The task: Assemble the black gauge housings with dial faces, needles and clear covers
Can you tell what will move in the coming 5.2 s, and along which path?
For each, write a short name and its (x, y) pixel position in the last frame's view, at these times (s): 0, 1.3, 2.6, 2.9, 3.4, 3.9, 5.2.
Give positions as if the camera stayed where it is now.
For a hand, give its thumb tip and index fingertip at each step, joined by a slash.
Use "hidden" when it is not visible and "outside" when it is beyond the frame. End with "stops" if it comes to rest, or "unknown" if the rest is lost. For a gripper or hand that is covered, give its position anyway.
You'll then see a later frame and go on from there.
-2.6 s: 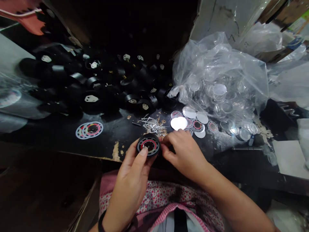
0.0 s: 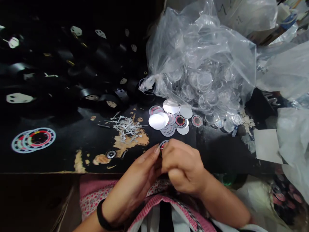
black gauge housing with dial face: (164, 146) (161, 142) (157, 137) (163, 147) (30, 214) hidden hidden
black gauge housing: hidden hidden hidden hidden hidden (43, 103) (122, 154)
clear round cover: hidden hidden (157, 135) (163, 147) hidden hidden hidden
left hand: (165, 148)/(166, 150) (160, 141)/(163, 136) (153, 130)/(157, 126) (168, 147)/(166, 134) (50, 206)/(43, 184) (61, 102)/(31, 78) (110, 147)/(129, 140)
right hand: (158, 166)/(166, 174) (169, 143)/(167, 146) (160, 148)/(155, 132) (168, 124)/(169, 137) (153, 133)/(149, 137) (140, 152)/(140, 160) (157, 126)/(157, 119)

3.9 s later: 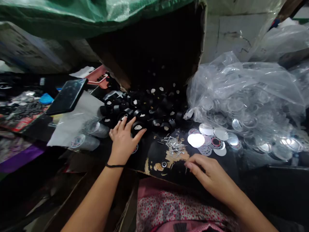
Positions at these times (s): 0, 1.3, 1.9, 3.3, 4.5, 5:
black gauge housing: (137, 128) (176, 163) (178, 157) (193, 165) (169, 161) (173, 153)
red and black dial face: hidden hidden (195, 152) (195, 166) (169, 160) (173, 153)
left hand: (144, 128)/(135, 117) (170, 156)/(178, 153) (169, 150)/(180, 148) (189, 165)/(193, 156) (168, 158)/(170, 153) (177, 155)/(174, 145)
right hand: (187, 163)/(187, 170) (196, 144)/(195, 139) (198, 151)/(193, 148) (196, 160)/(198, 160) (183, 152)/(185, 153) (188, 159)/(189, 163)

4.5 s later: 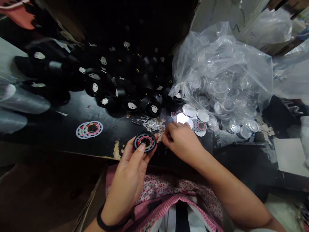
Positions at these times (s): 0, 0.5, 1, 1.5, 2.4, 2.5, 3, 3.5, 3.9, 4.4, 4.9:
black gauge housing: (145, 143) (152, 134) (165, 141) (164, 147) (186, 147) (187, 146) (188, 146) (188, 141) (182, 141) (187, 146) (184, 149)
red and black dial face: (145, 142) (152, 134) (167, 142) (164, 148) (186, 147) (187, 146) (188, 146) (188, 141) (182, 141) (187, 146) (184, 149)
thin metal pressing tool: (250, 144) (250, 144) (250, 144) (250, 144) (214, 146) (206, 146) (245, 137) (252, 142) stops
white gauge needle: hidden (164, 141) (168, 145) (165, 148) (185, 146) (186, 146) (187, 145) (188, 141) (186, 143) (184, 145) (182, 148)
left hand: (145, 140)/(147, 135) (156, 136)/(153, 126) (170, 144)/(166, 134) (166, 144)/(163, 138) (187, 144)/(189, 145) (185, 144)/(188, 145) (182, 143)/(188, 144) (185, 138)/(186, 135) (181, 141)/(182, 139) (187, 144)/(188, 144) (187, 146)/(184, 142)
right hand: (163, 133)/(165, 135) (169, 141)/(170, 145) (172, 144)/(173, 149) (180, 150)/(191, 160) (209, 150)/(208, 165) (234, 156)/(231, 176) (259, 137)/(257, 138) (205, 145)/(199, 142) (188, 141)/(186, 144) (188, 147)/(187, 147) (211, 125)/(214, 117)

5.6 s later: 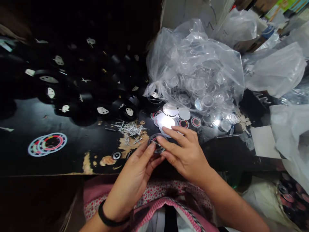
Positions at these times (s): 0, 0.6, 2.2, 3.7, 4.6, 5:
black gauge housing: (157, 144) (159, 158) hidden hidden hidden hidden
black gauge housing: hidden hidden (84, 142) (128, 138) (146, 141) (150, 147)
red and black dial face: hidden hidden hidden (156, 133) (148, 143) (152, 148)
clear round cover: (157, 142) (159, 157) hidden hidden hidden hidden
left hand: (155, 142)/(157, 136) (163, 157)/(164, 142) (96, 136)/(101, 118) (129, 134)/(135, 127) (139, 141)/(146, 134) (147, 150)/(150, 136)
right hand: (164, 150)/(158, 138) (165, 132)/(164, 147) (174, 174)/(152, 188) (162, 130)/(159, 129) (156, 137)/(150, 135) (152, 143)/(160, 141)

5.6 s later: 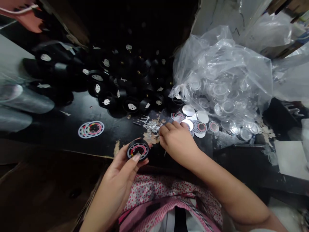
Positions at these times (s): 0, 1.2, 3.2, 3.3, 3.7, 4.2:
black gauge housing: (138, 150) (149, 136) (169, 146) (183, 149) (185, 149) (179, 148)
red and black dial face: (138, 151) (149, 136) (169, 146) (183, 149) (185, 149) hidden
white gauge needle: hidden (162, 144) (168, 145) (181, 148) (184, 148) hidden
left hand: (140, 151)/(140, 143) (150, 138)/(148, 127) (166, 142)/(169, 140) (176, 144)/(182, 146) (183, 146)/(186, 147) (184, 148)/(185, 150)
right hand: (161, 135)/(162, 135) (167, 144)/(167, 148) (264, 138)/(257, 134) (259, 139)/(253, 134) (203, 147)/(198, 158) (184, 154)/(182, 163)

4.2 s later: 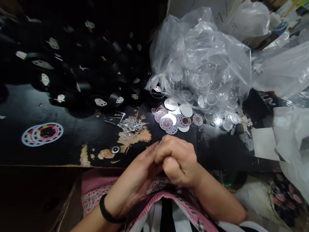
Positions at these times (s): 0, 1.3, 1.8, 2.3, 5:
black gauge housing: (160, 146) (156, 138) (156, 138) (155, 142) hidden
left hand: (165, 146)/(166, 147) (157, 136)/(158, 133) (156, 134)/(159, 133) (157, 138)/(154, 133) (104, 32)/(101, 32)
right hand: (160, 155)/(159, 165) (160, 137)/(160, 139) (161, 137)/(160, 139) (188, 97)/(187, 93) (143, 122)/(137, 139)

